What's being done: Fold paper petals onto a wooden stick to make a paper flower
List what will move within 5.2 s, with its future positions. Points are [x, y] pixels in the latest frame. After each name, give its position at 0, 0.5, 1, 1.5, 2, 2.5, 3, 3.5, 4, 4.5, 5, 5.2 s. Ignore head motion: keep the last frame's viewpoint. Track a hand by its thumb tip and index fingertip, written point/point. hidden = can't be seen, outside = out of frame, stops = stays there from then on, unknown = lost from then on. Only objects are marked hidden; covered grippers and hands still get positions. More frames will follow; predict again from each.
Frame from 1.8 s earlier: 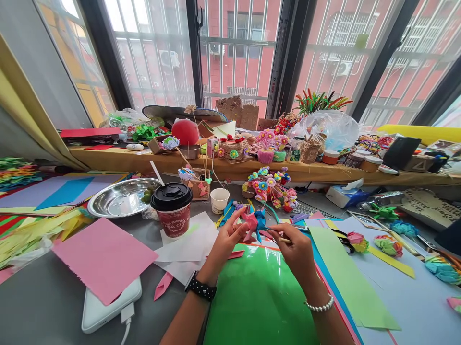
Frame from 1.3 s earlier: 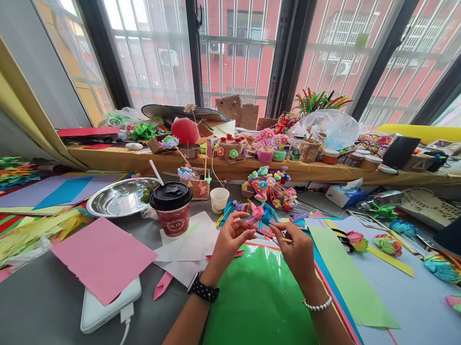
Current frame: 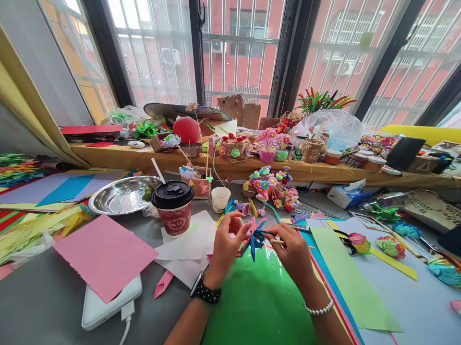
pink and blue paper flower: [254, 235] [259, 235] [257, 235] [257, 236] [257, 236] [257, 237] [256, 239] [259, 255] [260, 262] stops
left hand: [250, 223]/[244, 217] [264, 242]/[263, 232] [262, 241]/[263, 227] [262, 241]/[266, 230] [262, 242]/[264, 229] [263, 242]/[265, 230] [260, 243]/[263, 236] [261, 244]/[261, 246] [263, 252]/[261, 251] [262, 248]/[261, 246] stops
right hand: [267, 234]/[265, 234] [268, 232]/[267, 234] [271, 237]/[262, 225] [271, 236]/[262, 223] [271, 236]/[263, 222] [271, 235]/[263, 223] [270, 236]/[265, 232] [265, 245]/[267, 249] [266, 249]/[267, 251] stops

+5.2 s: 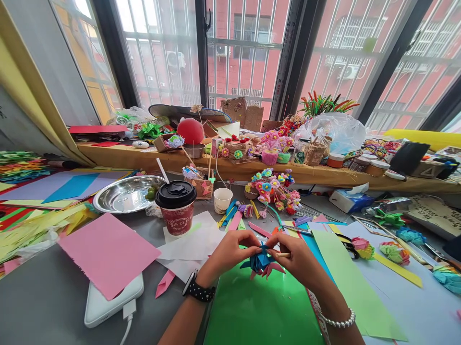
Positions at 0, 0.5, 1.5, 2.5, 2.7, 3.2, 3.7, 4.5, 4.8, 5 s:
pink and blue paper flower: [262, 262] [261, 261] [258, 258] [257, 256] [260, 244] [258, 244] [256, 242] [263, 235] [262, 232] [259, 228]
thin wooden stick: [294, 255] [292, 254] [293, 251] [290, 251] [294, 248] stops
left hand: [263, 251]/[262, 251] [263, 248]/[261, 247] [258, 247]/[260, 248] [258, 246]/[259, 245] [267, 252]/[263, 230] [266, 258]/[265, 231] [267, 253]/[263, 230] [262, 237]/[257, 221] [269, 244]/[262, 224] [266, 238]/[257, 220]
right hand: [269, 251]/[267, 251] [272, 250]/[267, 252] [269, 250]/[263, 247] [268, 248]/[263, 248] [275, 242]/[267, 237] [273, 242]/[263, 235] [272, 243]/[264, 237] [275, 234]/[266, 230] [277, 232]/[270, 225] [275, 236]/[267, 222]

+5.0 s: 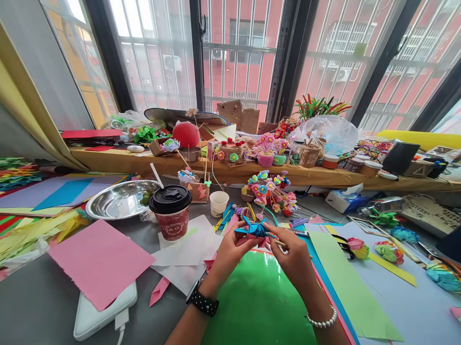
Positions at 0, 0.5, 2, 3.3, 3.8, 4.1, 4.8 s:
left hand: [261, 241]/[253, 223] [256, 234]/[245, 218] [256, 236]/[253, 224] [262, 248]/[257, 223] [258, 237]/[254, 219] [260, 238]/[255, 221] [250, 228]/[249, 220]
right hand: [271, 239]/[263, 225] [271, 238]/[263, 220] [261, 242]/[258, 242] [268, 242]/[260, 244] [264, 242]/[264, 242] [265, 241]/[265, 241] [275, 239]/[260, 239]

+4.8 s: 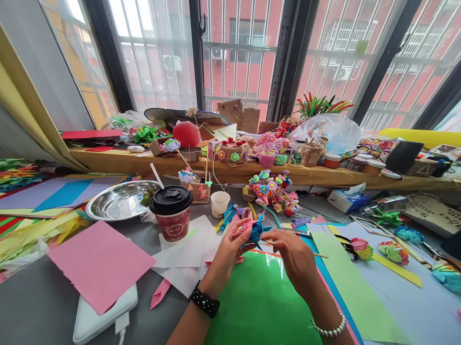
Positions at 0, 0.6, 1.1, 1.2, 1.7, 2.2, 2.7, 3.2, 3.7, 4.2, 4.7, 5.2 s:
pink and blue paper flower: [252, 230] [253, 232] [255, 235] [255, 235] [254, 242] [254, 244] [254, 243] [256, 244] [258, 246] [259, 245] [256, 239] [256, 239]
thin wooden stick: [295, 249] [300, 252] [298, 254] [298, 254] [301, 252] [297, 250] [299, 250] [302, 261] [309, 272] [307, 268] [301, 253] [300, 262]
left hand: [252, 229]/[251, 220] [253, 230]/[253, 222] [256, 232]/[256, 227] [255, 231]/[256, 229] [259, 244]/[259, 247] [258, 246]/[259, 251] [256, 244]/[258, 248] [258, 249]/[260, 248] [258, 255]/[261, 255] [257, 254]/[259, 254] [254, 248]/[256, 249] [254, 246]/[257, 247]
right hand: [278, 240]/[262, 239] [262, 247]/[260, 243] [259, 247]/[259, 249] [259, 246]/[259, 249] [259, 246]/[260, 251] [259, 247]/[258, 251] [262, 244]/[256, 247] [260, 243]/[262, 252] [260, 251]/[261, 258] [260, 252]/[259, 257] [260, 247]/[257, 252] [259, 244]/[260, 251]

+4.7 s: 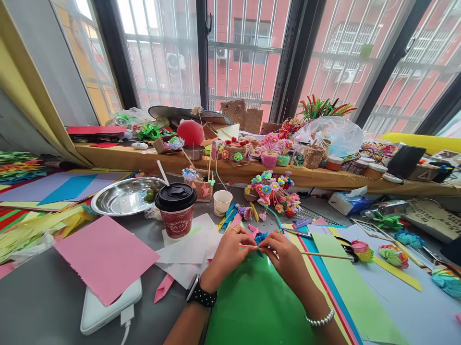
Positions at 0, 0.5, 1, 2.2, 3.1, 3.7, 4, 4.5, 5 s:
pink and blue paper flower: [258, 239] [258, 238] [259, 239] [254, 230] [256, 231] [258, 235] [261, 239] [260, 243] [266, 230]
thin wooden stick: [303, 253] [302, 262] [303, 260] [295, 249] [297, 249] [288, 253] [294, 253] [293, 254] [298, 250]
left hand: [256, 247]/[258, 248] [256, 246]/[259, 247] [258, 245]/[261, 246] [252, 231]/[253, 216] [247, 224]/[257, 219] [252, 229]/[258, 217] [255, 233]/[264, 220] [259, 238]/[268, 225] [251, 229]/[258, 225]
right hand: [262, 247]/[259, 251] [261, 243]/[262, 251] [262, 243]/[262, 251] [265, 244]/[260, 245] [265, 243]/[264, 244] [261, 256]/[271, 226] [261, 253]/[267, 226] [261, 255]/[265, 231] [270, 244]/[274, 225]

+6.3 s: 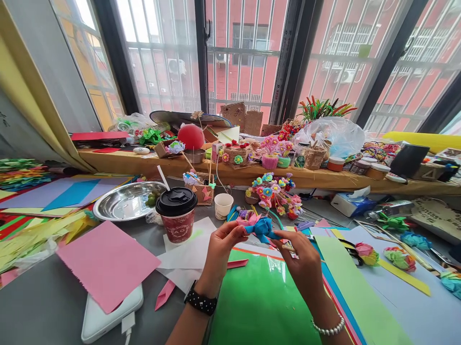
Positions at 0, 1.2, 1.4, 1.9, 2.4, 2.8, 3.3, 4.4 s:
pink and blue paper flower: [258, 227] [252, 236] [254, 237] [252, 232] [252, 231] [253, 234] [251, 236] [263, 231]
thin wooden stick: [294, 249] [300, 264] [301, 262] [299, 259] [299, 257] [296, 256] [297, 257] [301, 260]
left hand: [244, 227]/[245, 225] [246, 227]/[247, 221] [247, 228]/[247, 222] [241, 224]/[242, 219] [239, 223]/[242, 217] [242, 227]/[244, 220] [244, 229]/[243, 217] [261, 248]/[269, 241]
right hand: [277, 242]/[274, 235] [278, 250]/[268, 246] [279, 251]/[268, 248] [278, 247]/[266, 243] [279, 244]/[269, 235] [269, 247]/[264, 237] [267, 246]/[262, 236] [278, 241]/[274, 245]

